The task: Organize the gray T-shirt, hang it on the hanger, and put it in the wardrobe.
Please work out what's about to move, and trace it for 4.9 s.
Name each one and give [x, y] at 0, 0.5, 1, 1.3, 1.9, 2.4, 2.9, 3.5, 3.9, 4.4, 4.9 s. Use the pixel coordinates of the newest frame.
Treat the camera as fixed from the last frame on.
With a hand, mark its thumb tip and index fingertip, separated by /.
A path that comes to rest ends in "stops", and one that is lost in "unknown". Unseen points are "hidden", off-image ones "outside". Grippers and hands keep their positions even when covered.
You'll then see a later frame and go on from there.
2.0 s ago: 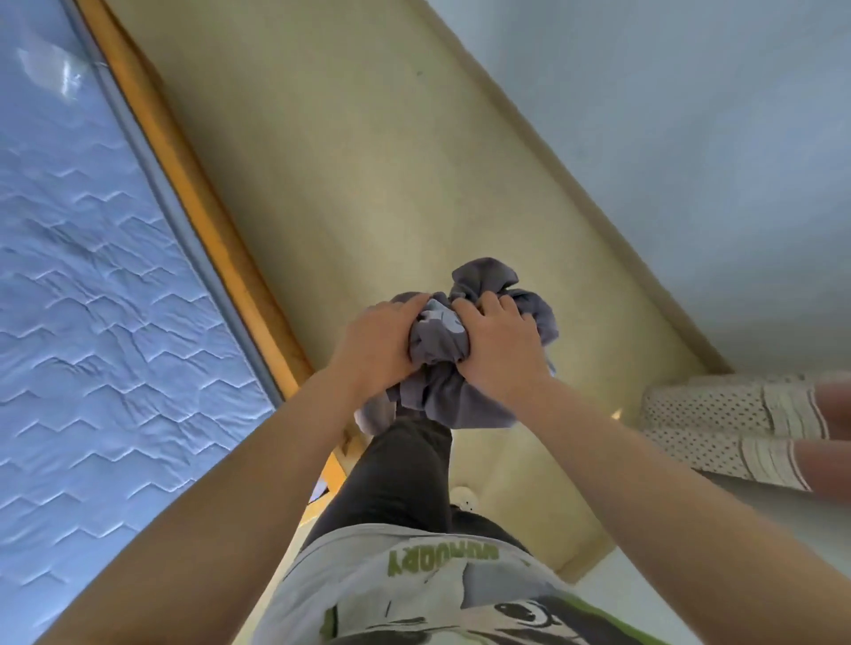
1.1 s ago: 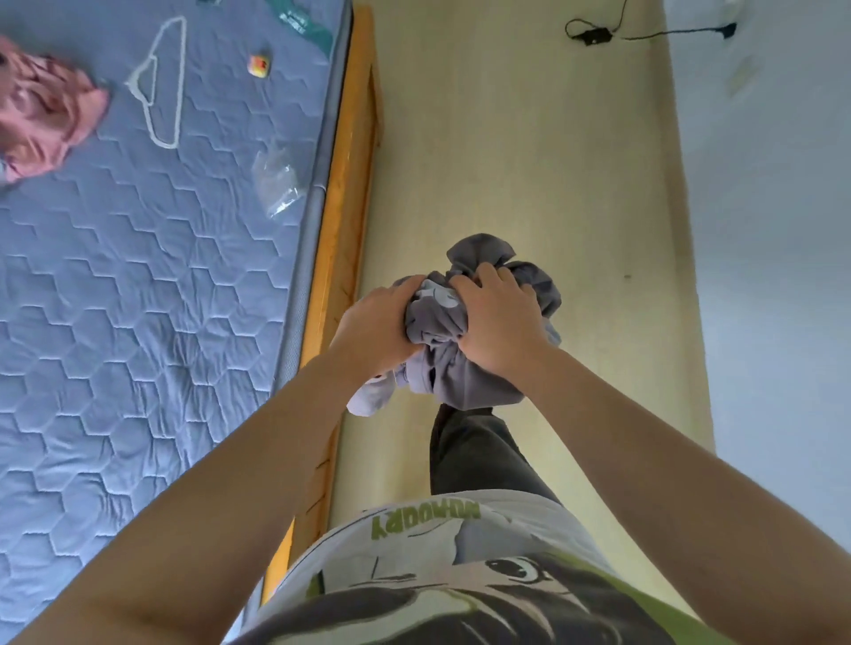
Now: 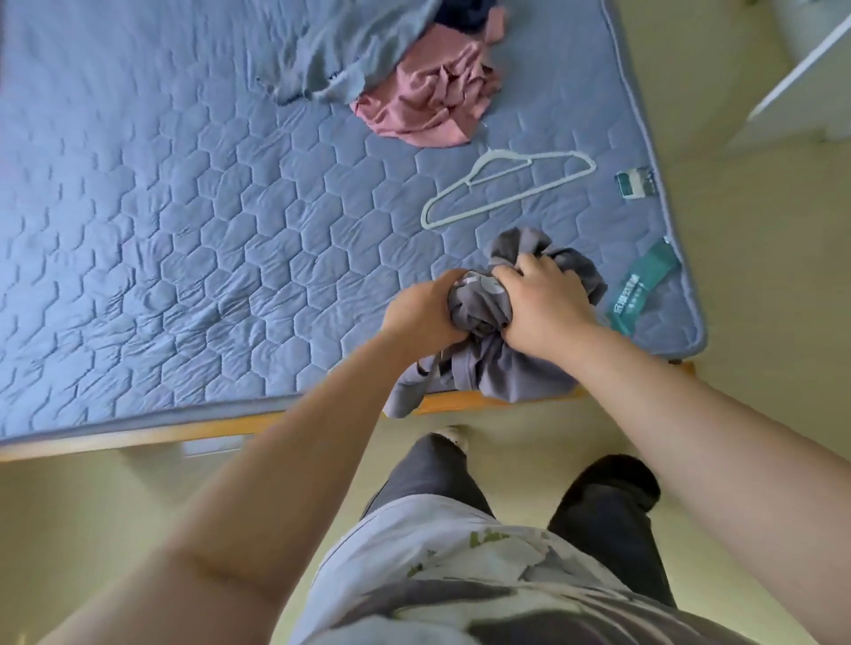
gray printed T-shirt: [492, 322] [803, 151] outside outside outside outside outside outside outside outside outside
left hand: [468, 321]/[468, 270] [768, 170]/[743, 101] outside outside outside outside outside outside outside outside outside
right hand: [509, 317]/[500, 271] [817, 145]/[798, 83] outside outside outside outside outside outside outside outside outside

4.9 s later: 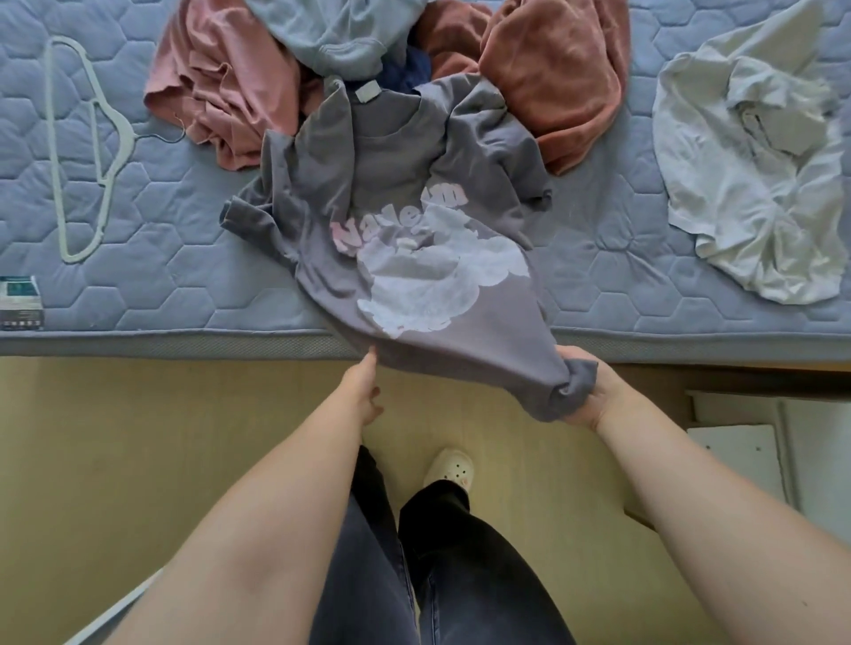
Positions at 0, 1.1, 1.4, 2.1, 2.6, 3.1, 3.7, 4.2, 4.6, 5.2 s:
gray printed T-shirt: [412, 237] [407, 240] [401, 234] [415, 226] [427, 228] [409, 220] [398, 217] [369, 218] stops
pale clothes hanger with metal hook: [93, 144] [93, 144] [93, 144] [93, 144] [93, 144] [93, 144] [93, 144] [106, 145] [93, 123] [289, 42]
left hand: [376, 345]/[367, 365] [376, 386]/[373, 367] [387, 324]/[387, 300] [467, 229]/[458, 197] [386, 242]/[382, 226] [241, 230]/[242, 223] [194, 244]/[183, 222] [81, 219]/[72, 217] [74, 195]/[70, 184] [296, 166]/[296, 160]
right hand: [516, 359]/[526, 356] [473, 382]/[484, 371] [455, 305]/[464, 290] [593, 151]/[594, 149] [464, 224]/[461, 179] [350, 235]/[349, 205] [277, 229]/[270, 198] [159, 199]/[177, 187] [119, 171]/[118, 175] [294, 50]/[283, 79]

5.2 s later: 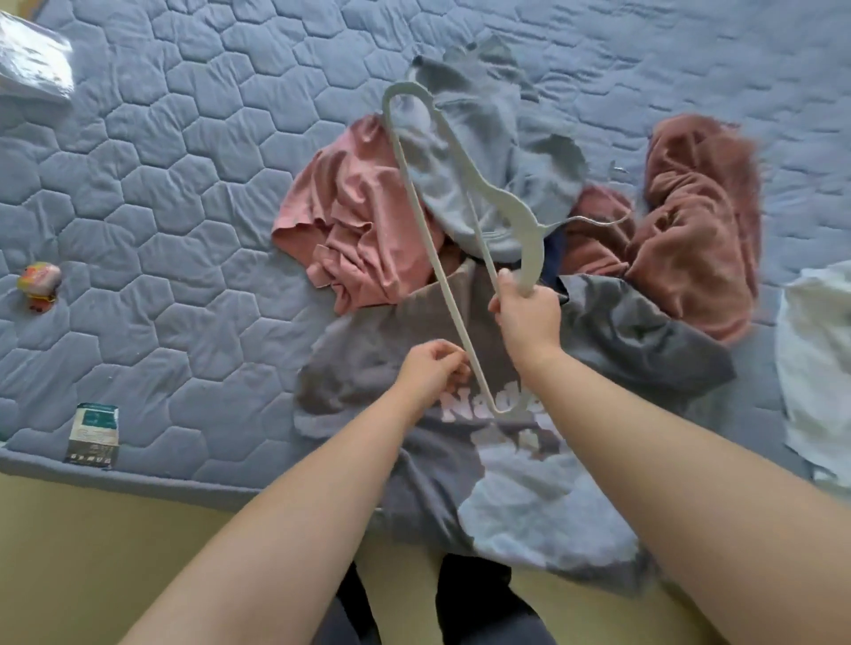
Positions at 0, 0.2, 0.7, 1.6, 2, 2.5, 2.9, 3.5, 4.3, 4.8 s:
gray printed T-shirt: [512, 426] [543, 416] [573, 427] hidden hidden hidden hidden hidden hidden hidden
pale clothes hanger with metal hook: [481, 239] [616, 267] [661, 279] hidden hidden hidden hidden hidden hidden hidden
left hand: [458, 357]/[464, 358] [484, 313]/[468, 289] [527, 317]/[537, 323] unknown
right hand: [503, 270]/[491, 304] [659, 296]/[636, 323] [695, 322]/[675, 341] unknown

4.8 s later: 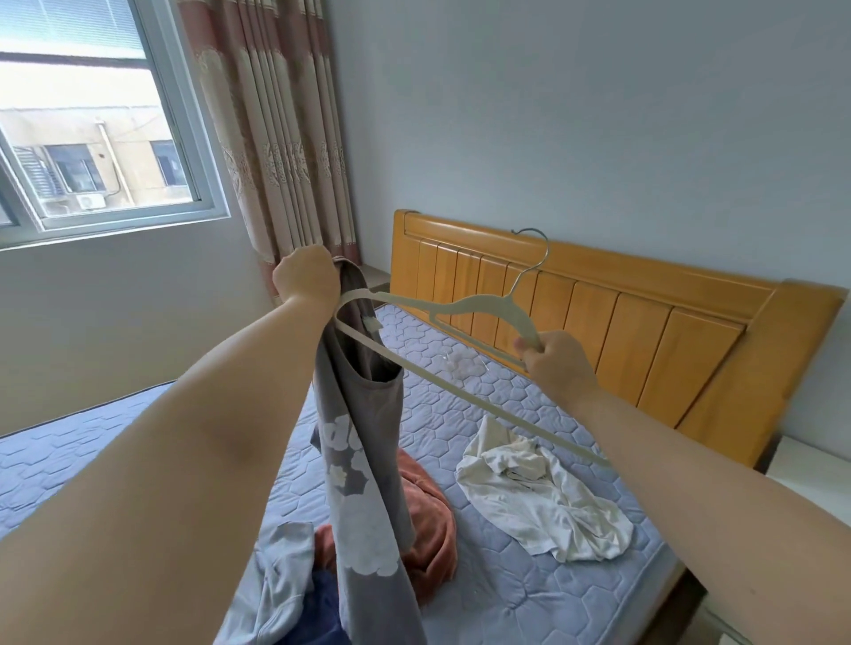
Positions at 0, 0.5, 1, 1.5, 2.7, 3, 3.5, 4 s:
gray printed T-shirt: [366, 465] [378, 477] [392, 454] [441, 452] [458, 447] [477, 469] [500, 444] [503, 449]
pale clothes hanger with metal hook: [476, 339] [492, 352] [504, 351] [507, 339] [479, 286] [449, 326] [487, 342] [481, 309]
left hand: [318, 259]/[312, 269] [395, 282]/[393, 295] [364, 278]/[352, 288] [489, 279]/[476, 298] [436, 281]/[429, 294] [401, 323]/[403, 328] [439, 326]/[436, 333] [435, 300]/[435, 311]
right hand: [516, 336]/[536, 367] [531, 352]/[543, 385] [549, 349]/[570, 381] [536, 334]/[548, 369] [541, 418]/[550, 418] [580, 386]/[584, 395] [582, 309]/[557, 318] [586, 304]/[581, 313]

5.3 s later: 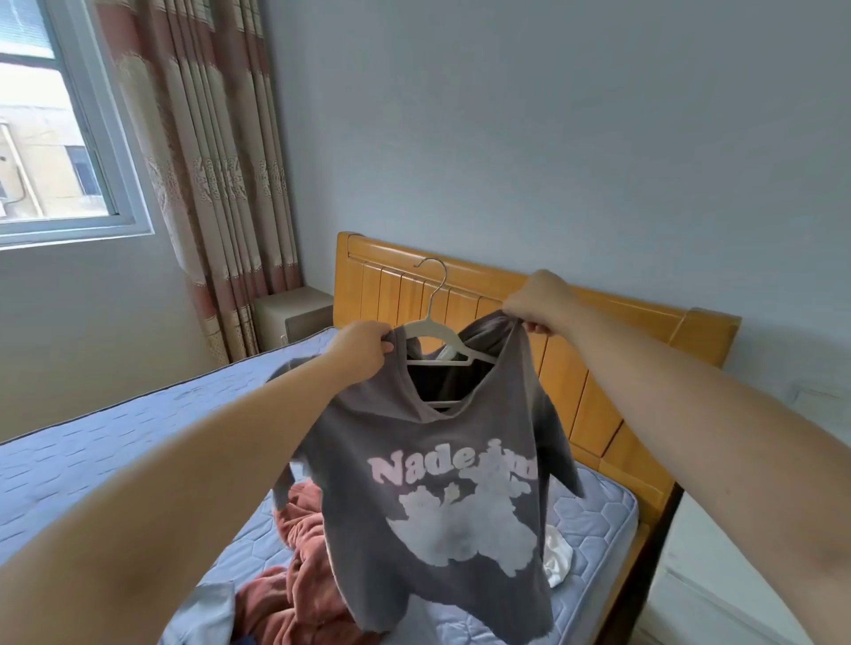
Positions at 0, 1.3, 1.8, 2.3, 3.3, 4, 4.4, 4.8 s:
gray printed T-shirt: [445, 479] [439, 479] [441, 475] [466, 440] [442, 437] [472, 458] [491, 457] [476, 470]
pale clothes hanger with metal hook: [432, 354] [442, 351] [452, 350] [439, 309] [445, 304] [475, 296] [511, 294] [480, 315]
left hand: [386, 338]/[384, 347] [394, 326]/[395, 334] [410, 328]/[408, 342] [393, 300]/[398, 310] [395, 298]/[398, 310] [408, 298]/[393, 311] [351, 334]/[336, 345] [368, 333]/[381, 315]
right hand: [519, 315]/[520, 326] [569, 357]/[571, 374] [509, 328]/[520, 332] [532, 294]/[538, 312] [534, 300]/[538, 313] [532, 255]/[541, 290] [573, 257]/[572, 299] [546, 275]/[546, 316]

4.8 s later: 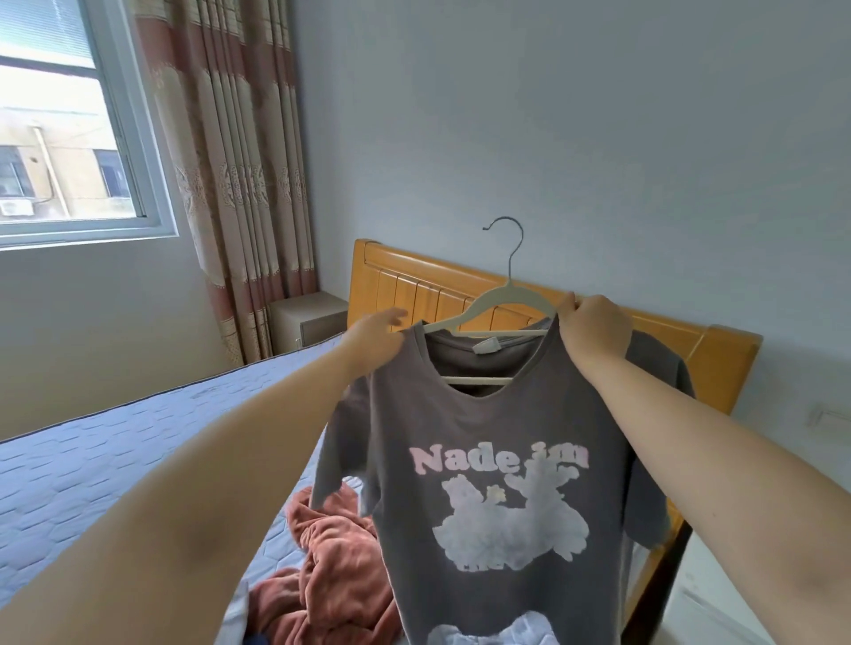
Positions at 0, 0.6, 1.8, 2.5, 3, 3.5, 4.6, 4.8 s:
gray printed T-shirt: [499, 479] [478, 474] [443, 438] [447, 447] [497, 449] [554, 499] outside outside
pale clothes hanger with metal hook: [505, 326] [511, 318] [425, 301] [458, 306] [502, 298] [598, 341] outside outside
left hand: [395, 339]/[408, 323] [452, 300]/[444, 320] [372, 301]/[378, 314] [400, 299]/[404, 314] [412, 310]/[405, 321] [505, 318]/[498, 327] outside outside
right hand: [573, 289]/[571, 329] [582, 286]/[574, 321] [623, 361]/[615, 356] [528, 316]/[525, 303] [564, 286]/[571, 304] [675, 349]/[681, 369] outside outside

